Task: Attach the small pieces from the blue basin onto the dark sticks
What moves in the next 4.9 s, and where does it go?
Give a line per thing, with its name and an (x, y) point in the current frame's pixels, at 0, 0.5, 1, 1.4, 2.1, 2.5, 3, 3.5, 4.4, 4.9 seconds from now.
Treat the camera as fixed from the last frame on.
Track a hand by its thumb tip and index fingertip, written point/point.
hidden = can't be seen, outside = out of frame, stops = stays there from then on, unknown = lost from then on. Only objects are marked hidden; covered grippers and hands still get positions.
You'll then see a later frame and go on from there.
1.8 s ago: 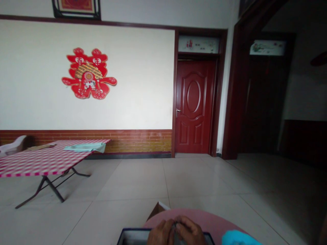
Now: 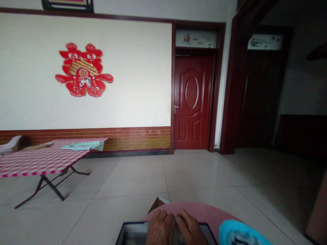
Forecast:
translucent gray pen barrel: hidden hidden hidden hidden hidden hidden (161, 207) (161, 209) (173, 217) (171, 216)
left hand: (170, 222)/(174, 221) (169, 222)/(173, 220) (170, 223)/(174, 221) (172, 225)/(176, 223) (171, 224)/(176, 223) (172, 225)/(175, 225) (162, 210)/(163, 210) (164, 210)/(161, 200) (174, 224)/(176, 212) (172, 221)/(174, 211)
right hand: (177, 217)/(176, 222) (178, 216)/(176, 223) (179, 216)/(176, 219) (179, 217)/(175, 222) (180, 217)/(176, 227) (176, 216)/(176, 230) (176, 214)/(173, 230) outside outside (185, 205)/(181, 203)

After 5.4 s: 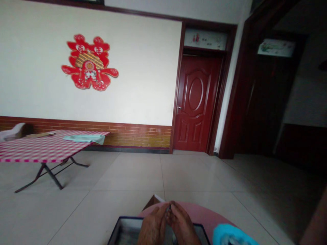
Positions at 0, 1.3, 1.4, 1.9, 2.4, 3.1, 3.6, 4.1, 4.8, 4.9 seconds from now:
left hand: (168, 216)/(172, 204) (163, 215)/(169, 202) (163, 216)/(169, 203) (164, 217)/(169, 204) (164, 218)/(170, 206) (166, 217)/(170, 205) (167, 220)/(170, 212) (171, 214)/(173, 228) (171, 218)/(177, 209) (171, 219)/(175, 208)
right hand: (173, 205)/(169, 203) (189, 199)/(187, 199) (205, 211)/(201, 210) outside outside/(231, 239) (176, 203)/(176, 200) (174, 208)/(173, 204) (175, 207)/(173, 202) (176, 210)/(171, 205) (176, 209)/(171, 205)

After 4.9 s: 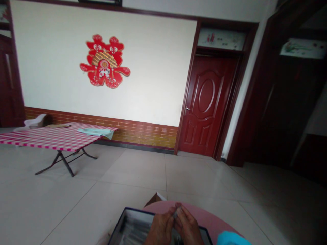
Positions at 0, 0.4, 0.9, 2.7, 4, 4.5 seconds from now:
translucent gray pen barrel: (174, 216) (165, 208) (157, 200) hidden hidden hidden
small translucent cap: (177, 212) (175, 214) (163, 197) hidden hidden hidden
left hand: (174, 218)/(179, 208) (172, 221)/(175, 207) (157, 206)/(160, 206) unknown
right hand: (180, 209)/(175, 204) (181, 208)/(176, 204) (182, 207)/(180, 200) outside/(155, 244) outside (183, 243)/(179, 243)

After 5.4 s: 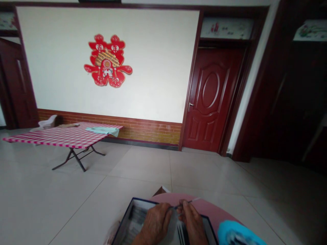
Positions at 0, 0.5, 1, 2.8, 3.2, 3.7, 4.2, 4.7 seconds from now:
thin dark refill stick: (186, 203) (177, 209) hidden hidden hidden hidden hidden hidden
small black piece: hidden hidden hidden hidden (220, 221) (200, 216) (189, 213) (178, 209)
left hand: (169, 212)/(172, 212) (171, 215)/(175, 217) (172, 217)/(178, 205) (168, 216)/(173, 206) (170, 215)/(173, 203) (166, 211)/(169, 202) (166, 212)/(170, 204) (168, 212)/(173, 206)
right hand: (184, 202)/(179, 204) (184, 203)/(181, 199) (183, 204)/(181, 203) outside/(232, 244) (222, 225)/(219, 225) (204, 217)/(199, 218) unknown

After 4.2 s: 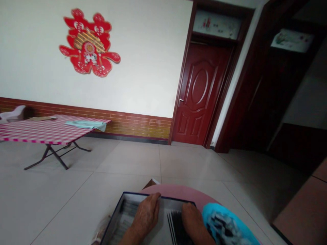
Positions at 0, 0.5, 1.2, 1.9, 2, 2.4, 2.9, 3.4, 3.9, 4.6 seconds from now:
translucent gray pen barrel: (159, 198) (163, 198) (165, 204) (164, 204) (164, 205) hidden hidden hidden hidden hidden
small black piece: (178, 201) (168, 198) (168, 205) (167, 204) (167, 205) hidden hidden hidden hidden hidden
left hand: (157, 202)/(161, 195) (159, 202)/(163, 196) (163, 209)/(166, 208) (163, 208)/(166, 209) (163, 208)/(166, 209) (164, 209)/(166, 212) (163, 209)/(166, 210) (165, 212)/(166, 215) stops

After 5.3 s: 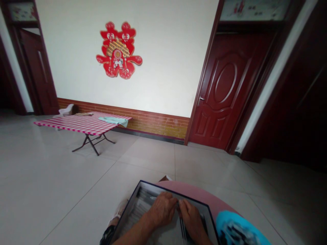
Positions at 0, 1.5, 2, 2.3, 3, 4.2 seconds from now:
translucent gray pen barrel: hidden (168, 187) (168, 190) hidden hidden (181, 194)
left hand: (176, 206)/(176, 208) (171, 189)/(170, 193) (171, 190)/(172, 183) (174, 189)/(179, 184) (173, 197)/(175, 197) (178, 197)/(183, 193)
right hand: (181, 200)/(180, 211) (179, 197)/(173, 206) (170, 219)/(165, 223) (179, 214)/(174, 216) (232, 231)/(224, 227) (190, 193)/(187, 190)

